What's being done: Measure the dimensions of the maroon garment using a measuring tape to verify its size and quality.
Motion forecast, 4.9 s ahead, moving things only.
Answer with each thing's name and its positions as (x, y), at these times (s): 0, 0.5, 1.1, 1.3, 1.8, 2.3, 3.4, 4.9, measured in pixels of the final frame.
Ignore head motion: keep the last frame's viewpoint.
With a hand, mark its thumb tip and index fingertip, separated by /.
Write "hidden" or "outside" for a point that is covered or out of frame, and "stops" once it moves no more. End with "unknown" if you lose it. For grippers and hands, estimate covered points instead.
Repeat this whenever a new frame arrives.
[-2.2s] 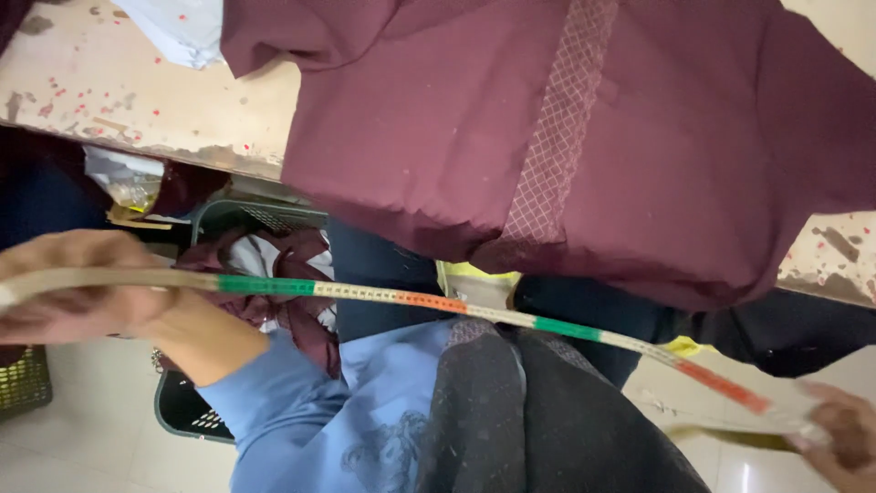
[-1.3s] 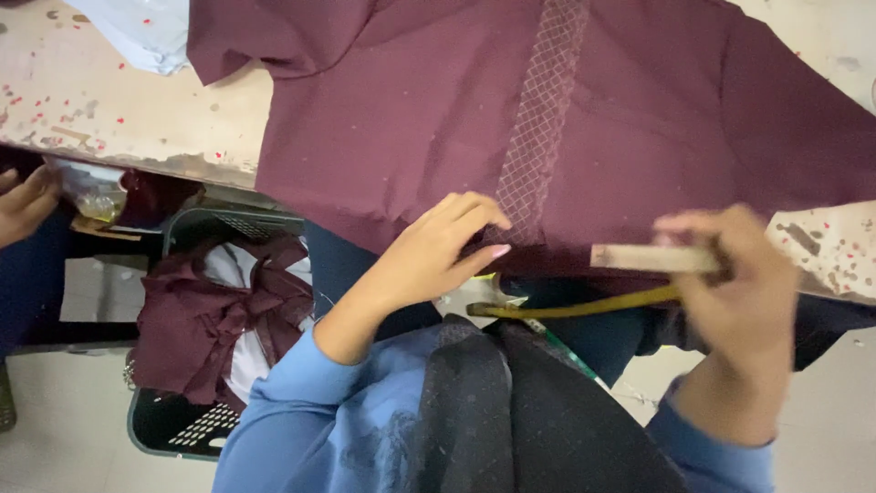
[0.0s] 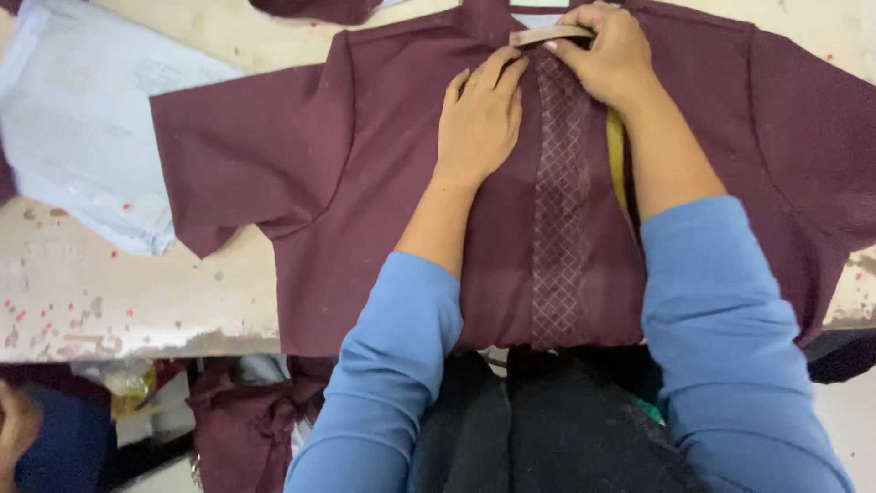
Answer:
multicolored measuring tape: (616, 151) (597, 154) (592, 151) (591, 150) (583, 155) (601, 165) (602, 157) (603, 167)
left hand: (515, 90)/(525, 60) (517, 95)/(526, 60) (537, 112)/(519, 70) (534, 111)/(515, 66) (536, 106)/(529, 69) (539, 110)/(528, 71) (259, 260)/(266, 260) (290, 366)/(297, 362)
right hand: (549, 42)/(554, 34) (547, 44)/(553, 40) (540, 54)/(543, 46) (540, 52)/(549, 40) (544, 46)/(541, 45) (538, 58)/(536, 59) (555, 65)/(535, 56) (552, 66)/(532, 55)

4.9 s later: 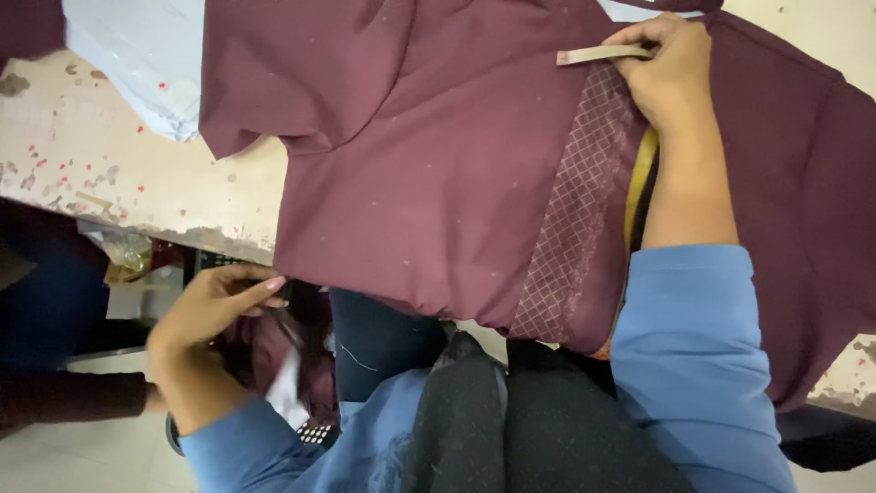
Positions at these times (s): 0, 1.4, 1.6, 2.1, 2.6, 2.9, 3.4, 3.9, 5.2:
multicolored measuring tape: (639, 178) (640, 174) (641, 172) (641, 170) (639, 173) (638, 173) (639, 170) (636, 168) (685, 338)
maroon shirt with embroidered placket: (575, 199) (576, 198) (577, 197) (577, 195) (575, 196) (573, 198) (573, 202) (563, 217) (564, 213)
left hand: (278, 283)/(287, 282) (292, 167)/(287, 168) (303, 168)/(263, 146) (309, 164)/(264, 143) (309, 161)/(258, 139) (312, 166)/(261, 142) (446, 77)/(424, 45) (579, 42)/(578, 3) (672, 126)/(634, 49)
right hand: (621, 59)/(603, 42) (627, 64)/(602, 44) (625, 61)/(603, 44) (625, 62)/(602, 44) (623, 63)/(602, 44) (619, 59)/(602, 45) (624, 57)/(605, 43) (628, 54)/(606, 44) outside/(815, 144)

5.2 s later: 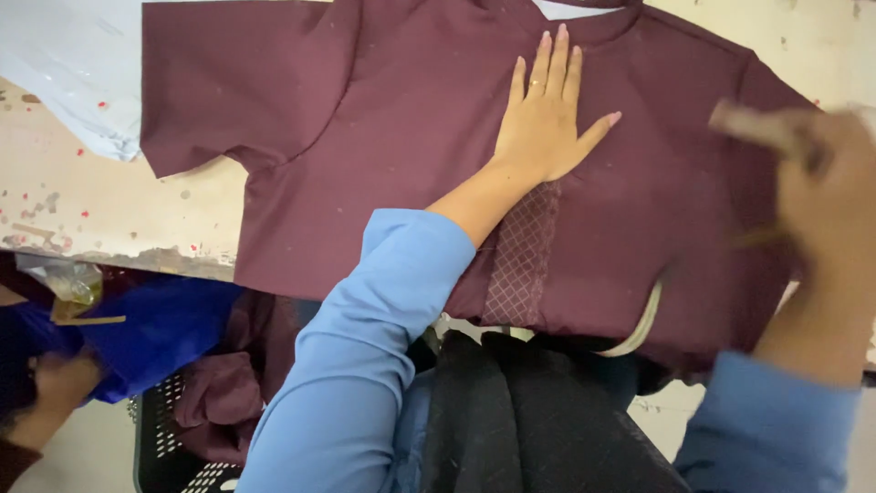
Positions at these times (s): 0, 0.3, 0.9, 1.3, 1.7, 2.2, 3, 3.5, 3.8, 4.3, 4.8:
multicolored measuring tape: (649, 312) (670, 365) (538, 334) (500, 400) (395, 290) (400, 292) (385, 283) (539, 245) (511, 224) (510, 222) (558, 221)
maroon shirt with embroidered placket: (527, 205) (535, 199) (536, 178) (533, 188) (544, 169) (529, 169) stops
left hand: (616, 115)/(575, 47) (621, 115)/(581, 46) (487, 280)/(484, 272) (310, 231)/(305, 227) (258, 175)/(249, 172) (237, 177)/(204, 158) (251, 173)/(208, 155) (241, 173)/(193, 161) (244, 165)/(196, 158) (244, 166)/(198, 157) (270, 226)/(246, 209)
right hand: (804, 143)/(740, 123) (779, 229)/(781, 188) (563, 331)/(535, 292) (549, 368)/(484, 342) (263, 172)/(248, 162) (298, 187)/(273, 188) (298, 216)/(280, 191) (725, 289)/(717, 263) (673, 254)/(672, 247) (666, 247)/(672, 245) (772, 219)/(783, 195)

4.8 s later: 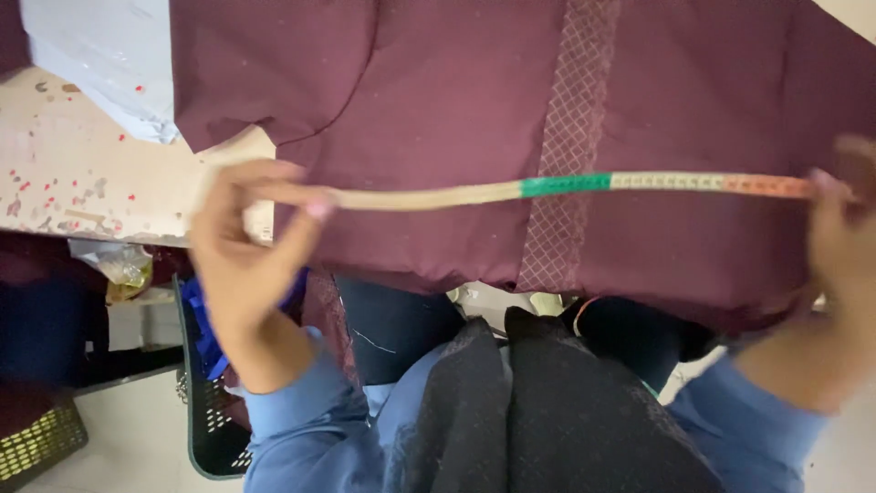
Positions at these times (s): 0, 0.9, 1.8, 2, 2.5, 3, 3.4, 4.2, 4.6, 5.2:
multicolored measuring tape: (602, 182) (440, 247) (449, 256) (449, 257) (454, 257) (560, 184) (541, 179) (552, 202) (546, 227) (540, 236)
left hand: (321, 196)/(298, 180) (250, 140)/(266, 159) (260, 148)/(270, 160) (281, 153)/(274, 160) (280, 152)/(273, 154) (274, 144)/(267, 148) (273, 141)/(270, 150) (276, 142)/(267, 147) (279, 146)/(271, 148) (278, 138)/(264, 151)
right hand: (827, 173)/(840, 146) (293, 147)/(294, 154) (305, 155)/(301, 159) (304, 158)/(298, 162) (374, 201)/(361, 185) (825, 214)/(817, 201) (765, 202)/(780, 209) (828, 258)/(827, 250) (792, 329)/(798, 331) (831, 350)/(813, 312)

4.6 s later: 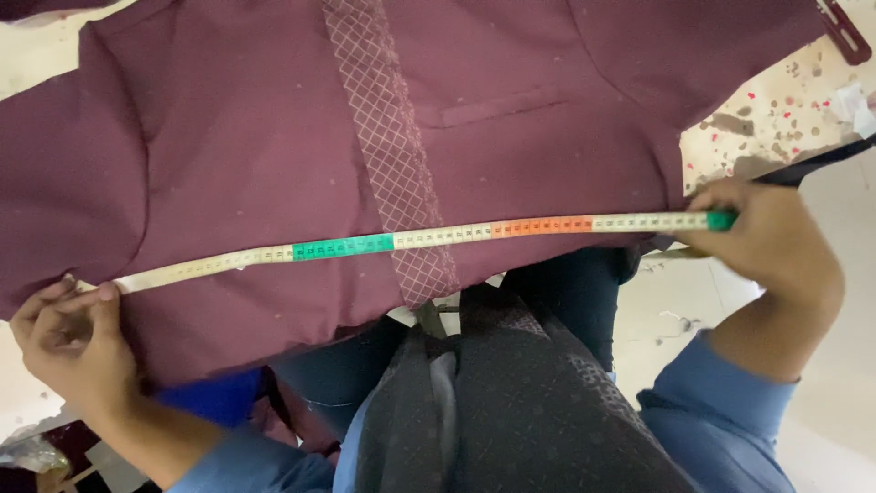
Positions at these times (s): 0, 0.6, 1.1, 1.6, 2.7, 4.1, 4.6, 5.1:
multicolored measuring tape: (411, 240) (408, 252) (400, 229) (383, 234) (378, 224) (381, 234) stops
maroon shirt with embroidered placket: (394, 151) (394, 151) (392, 151) (376, 152) (385, 147) (381, 156) (380, 152) (388, 153)
right hand: (676, 229)/(684, 227) (717, 232)/(689, 204) (674, 134)/(666, 105) (424, 92)/(393, 65) (325, 77)/(311, 8) (371, 128)/(347, 118) (369, 104)/(342, 92) (368, 57)/(343, 64)

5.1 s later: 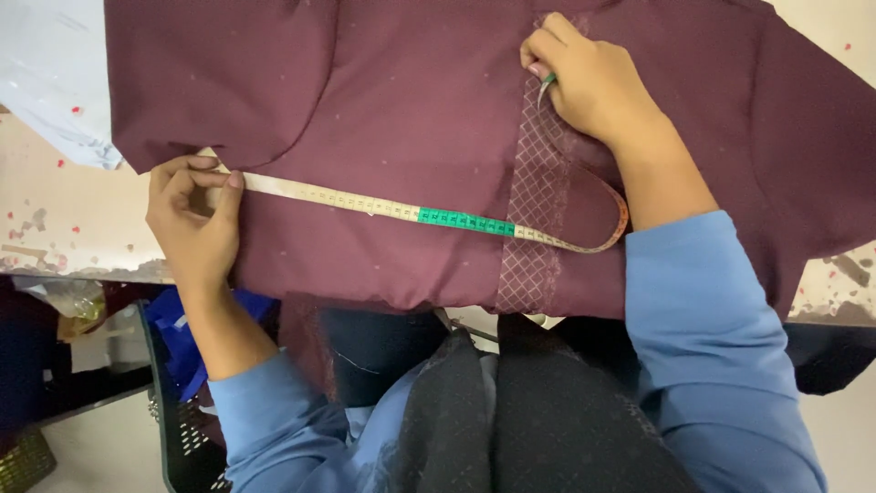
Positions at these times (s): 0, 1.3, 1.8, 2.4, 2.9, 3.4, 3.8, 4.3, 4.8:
multicolored measuring tape: (509, 230) (516, 227) (533, 230) (520, 230) (526, 224) (508, 240) (517, 237) (516, 240) (526, 219)
left hand: (234, 171)/(229, 184) (233, 164)/(231, 175) (235, 169)/(225, 179) (226, 173)/(223, 188) (224, 167)/(219, 171) (220, 167)/(211, 177) (232, 157)/(226, 172) (225, 161)/(220, 165) (223, 158)/(219, 162)

